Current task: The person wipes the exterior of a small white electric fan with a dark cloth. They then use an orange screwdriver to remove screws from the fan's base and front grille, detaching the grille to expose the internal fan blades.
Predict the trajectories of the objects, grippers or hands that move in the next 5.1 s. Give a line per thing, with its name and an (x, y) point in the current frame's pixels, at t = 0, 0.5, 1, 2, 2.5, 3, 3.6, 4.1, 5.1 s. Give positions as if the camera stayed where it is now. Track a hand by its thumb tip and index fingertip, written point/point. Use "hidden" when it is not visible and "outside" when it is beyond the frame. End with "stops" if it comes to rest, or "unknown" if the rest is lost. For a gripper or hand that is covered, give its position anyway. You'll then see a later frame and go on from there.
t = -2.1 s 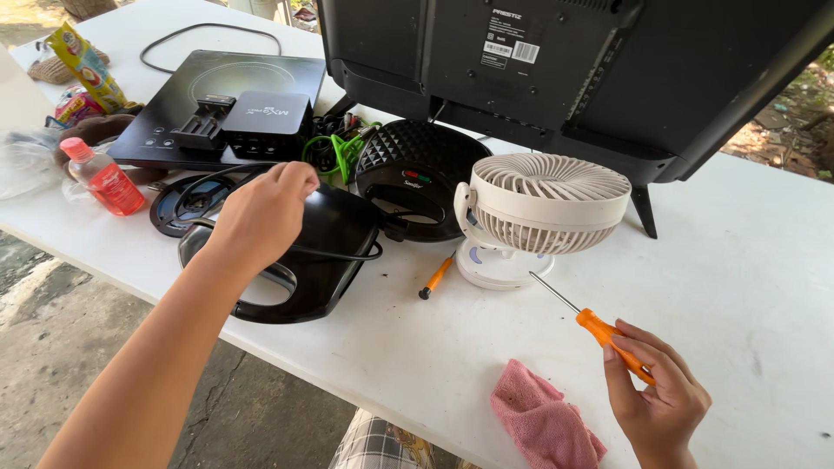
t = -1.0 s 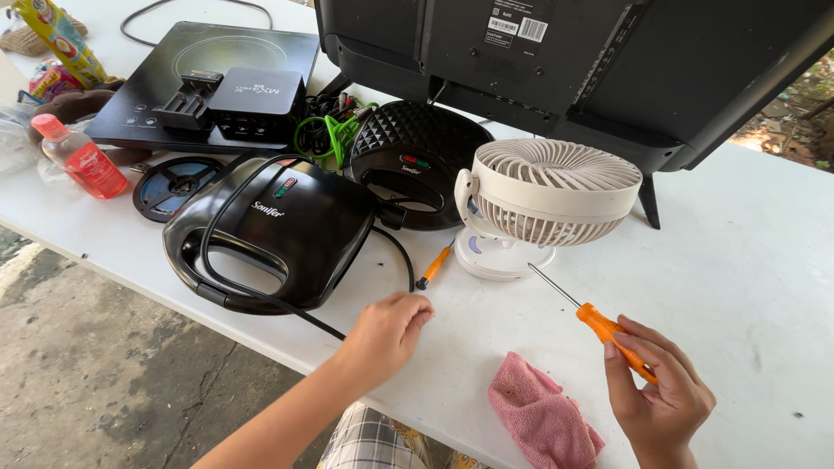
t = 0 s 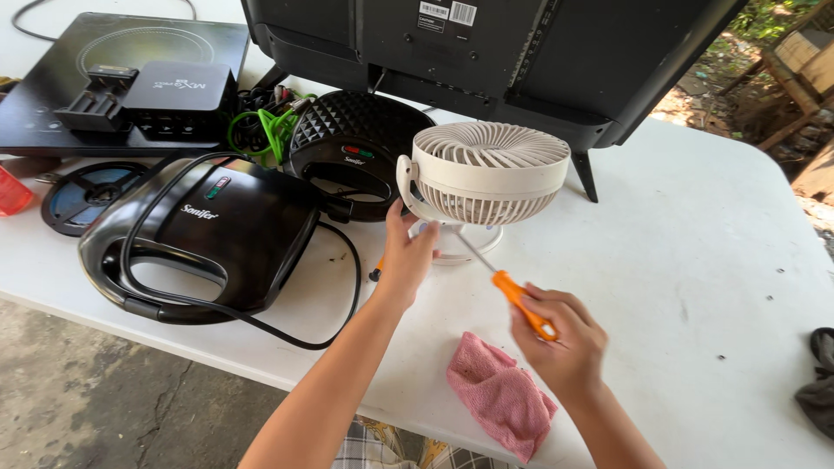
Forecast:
large orange-handled screwdriver: (508, 287) (495, 278) (495, 273) (476, 285) (477, 282) (475, 282) (477, 290) (465, 293) (470, 290)
left hand: (438, 227)/(412, 202) (432, 204)/(432, 200) (432, 203)/(432, 197) (430, 213)/(433, 204) (473, 252)/(453, 253) (467, 248)/(466, 268) (482, 264)/(473, 269) (483, 270)/(473, 268) (478, 270)/(474, 274)
right hand: (516, 305)/(526, 301) (503, 293)/(513, 295) (499, 290)/(508, 291) (472, 329)/(470, 320) (472, 329)/(461, 302) (488, 307)/(496, 290) (470, 319)/(484, 288) (470, 331)/(462, 311) (475, 332)/(462, 318)

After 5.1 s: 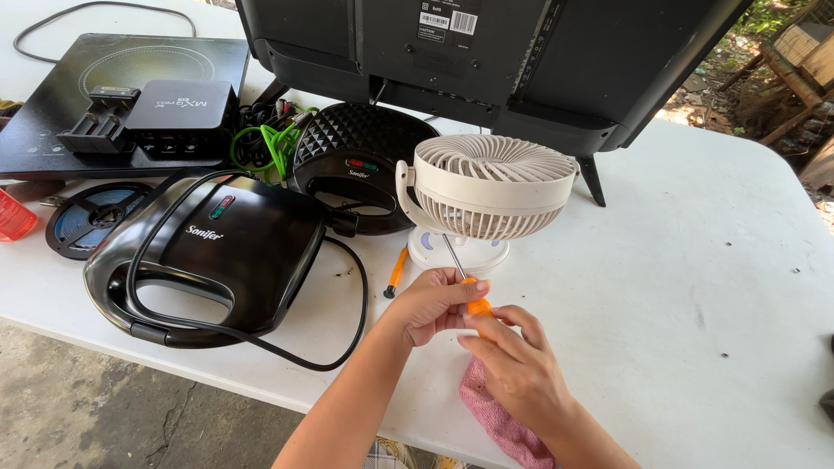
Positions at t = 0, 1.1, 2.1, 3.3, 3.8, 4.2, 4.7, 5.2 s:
right hand: (484, 347)/(470, 334) (485, 347)/(485, 320) (480, 345)/(486, 321) (475, 334)/(497, 318) (467, 344)/(485, 322) (477, 350)/(481, 327) (464, 357)/(477, 325) (475, 350)/(478, 327)

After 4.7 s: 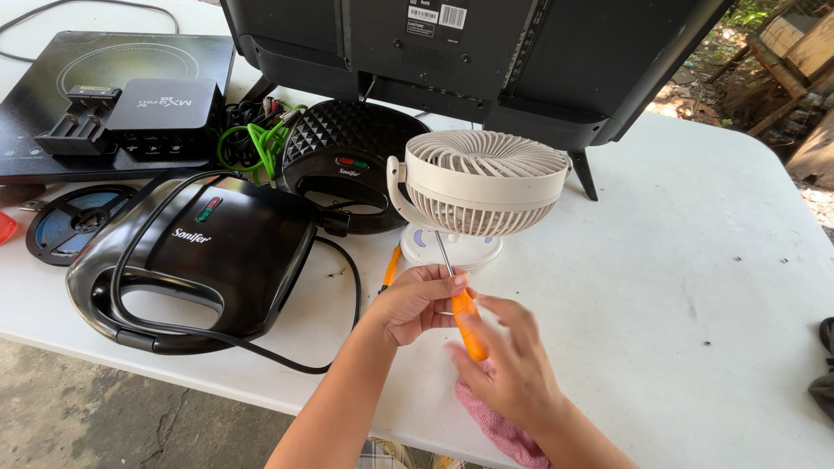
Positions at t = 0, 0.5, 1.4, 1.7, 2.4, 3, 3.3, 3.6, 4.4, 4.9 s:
large orange-handled screwdriver: (463, 302) (471, 298) (478, 292) (486, 293) (488, 292) (484, 297) (484, 294) (478, 285) (487, 296) (482, 297)
left hand: (463, 276)/(465, 278) (468, 281)/(468, 284) (421, 225)/(419, 211) (424, 231)/(420, 216) (423, 229)/(419, 217) (429, 231)/(426, 219) (427, 231)/(427, 220) (427, 232)/(426, 221) (450, 249)/(427, 224) (452, 250)/(428, 220)
right hand: (457, 355)/(470, 322) (468, 347)/(470, 324) (476, 320)/(494, 323) (488, 316)/(511, 322) (490, 313)/(513, 318) (495, 295)/(466, 304) (484, 307)/(479, 293) (488, 300)/(483, 279) (517, 300)/(479, 315) (489, 322)/(493, 293)

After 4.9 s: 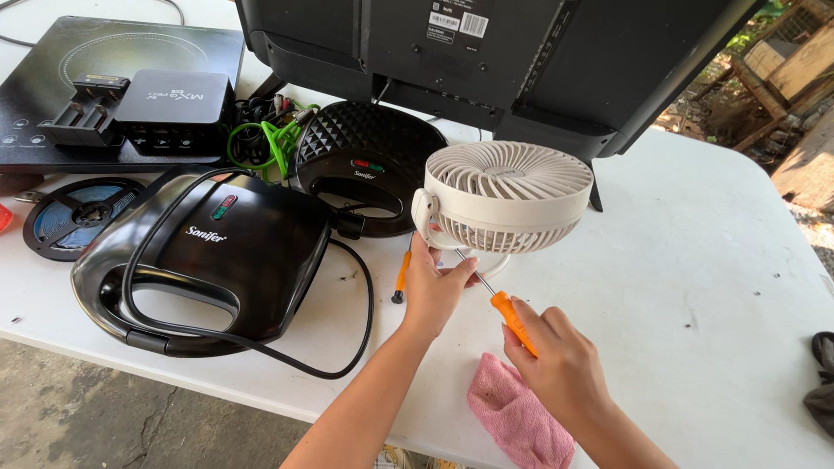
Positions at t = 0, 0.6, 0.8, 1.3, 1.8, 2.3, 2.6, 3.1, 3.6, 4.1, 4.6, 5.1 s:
large orange-handled screwdriver: (504, 306) (508, 306) (510, 301) (514, 297) (523, 295) (513, 290) (520, 298) (513, 305) (513, 298) stops
left hand: (472, 259)/(447, 228) (476, 260)/(448, 230) (480, 259)/(449, 231) (463, 244)/(451, 235) (468, 246)/(460, 237) (503, 270)/(494, 278) (498, 267)/(500, 277) (495, 264)/(502, 266) (494, 269)/(502, 274) (512, 283)/(512, 282) stops
right hand: (511, 332)/(516, 303) (525, 308)/(515, 306) (528, 308)/(514, 306) (528, 313)/(525, 289) (529, 314)/(530, 294) (527, 308)/(522, 290) (535, 315)/(531, 304) (514, 337)/(540, 306) (522, 327)/(543, 298) (526, 328)/(540, 306) (529, 329)/(546, 306) (525, 326)/(537, 305)

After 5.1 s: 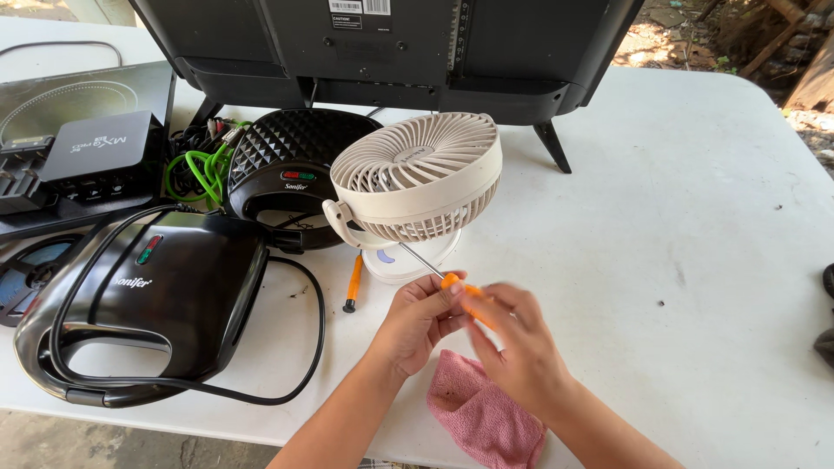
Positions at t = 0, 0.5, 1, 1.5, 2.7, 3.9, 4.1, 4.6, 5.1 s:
large orange-handled screwdriver: (461, 289) (461, 294) (468, 285) (482, 287) (431, 302) (425, 290) (433, 293) (408, 309) (417, 302)
small white electric fan: (414, 186) (414, 186) (414, 186) (414, 186) (411, 188) (420, 196) (419, 196) (401, 207) (401, 207)
left hand: (458, 282)/(463, 279) (456, 282)/(460, 280) (457, 281)/(464, 285) (432, 281)/(408, 260) (328, 235)/(337, 210) (361, 243)/(345, 213) (364, 245)/(348, 215) (384, 306)/(381, 297) (396, 294)/(382, 288)
right hand: (471, 325)/(476, 302) (469, 333)/(470, 311) (488, 325)/(474, 314) (485, 310)/(493, 284) (440, 328)/(438, 291) (458, 330)/(432, 307) (472, 297)/(459, 298) (436, 360)/(401, 348) (434, 348)/(464, 311)

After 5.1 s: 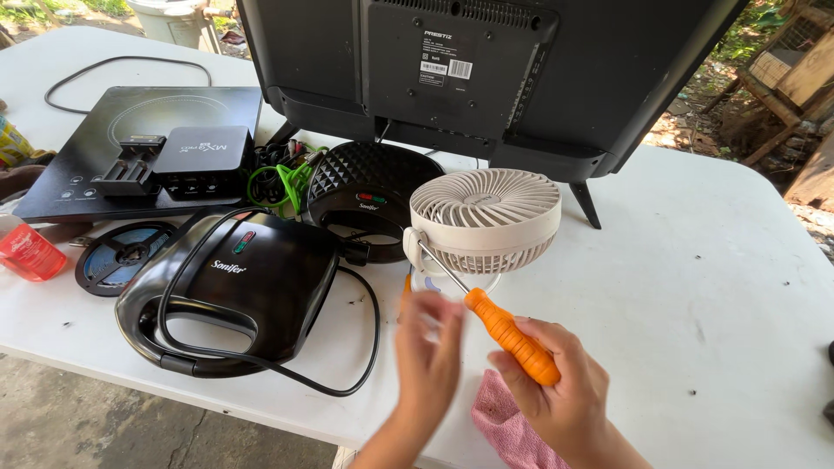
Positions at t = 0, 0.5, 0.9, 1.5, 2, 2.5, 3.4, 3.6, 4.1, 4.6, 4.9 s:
large orange-handled screwdriver: (485, 309) (497, 290) (500, 284) (505, 276) (559, 249) (516, 309) (517, 334) (520, 338) (598, 355) (595, 366) (592, 359)
small white electric fan: (482, 225) (482, 223) (482, 224) (482, 220) (506, 229) (496, 305) (464, 283) (464, 283) (464, 283) (500, 280) (500, 281)
left hand: (459, 303)/(446, 296) (424, 255)/(409, 222) (428, 254)/(411, 218) (461, 272)/(427, 213) (491, 282)/(472, 254) (535, 358)/(528, 347) (512, 362)/(525, 316) (524, 371)/(525, 326) (581, 390)/(599, 345) (577, 387)/(589, 369) (581, 385)/(580, 375)
right hand: (497, 349)/(527, 319) (527, 331)/(515, 307) (519, 309)/(543, 283) (532, 307)/(560, 270) (594, 255)/(634, 208) (514, 327)/(513, 264) (512, 342)/(518, 303) (522, 340)/(518, 315) (631, 352)/(639, 348) (613, 376)/(626, 357) (599, 357)/(606, 339)

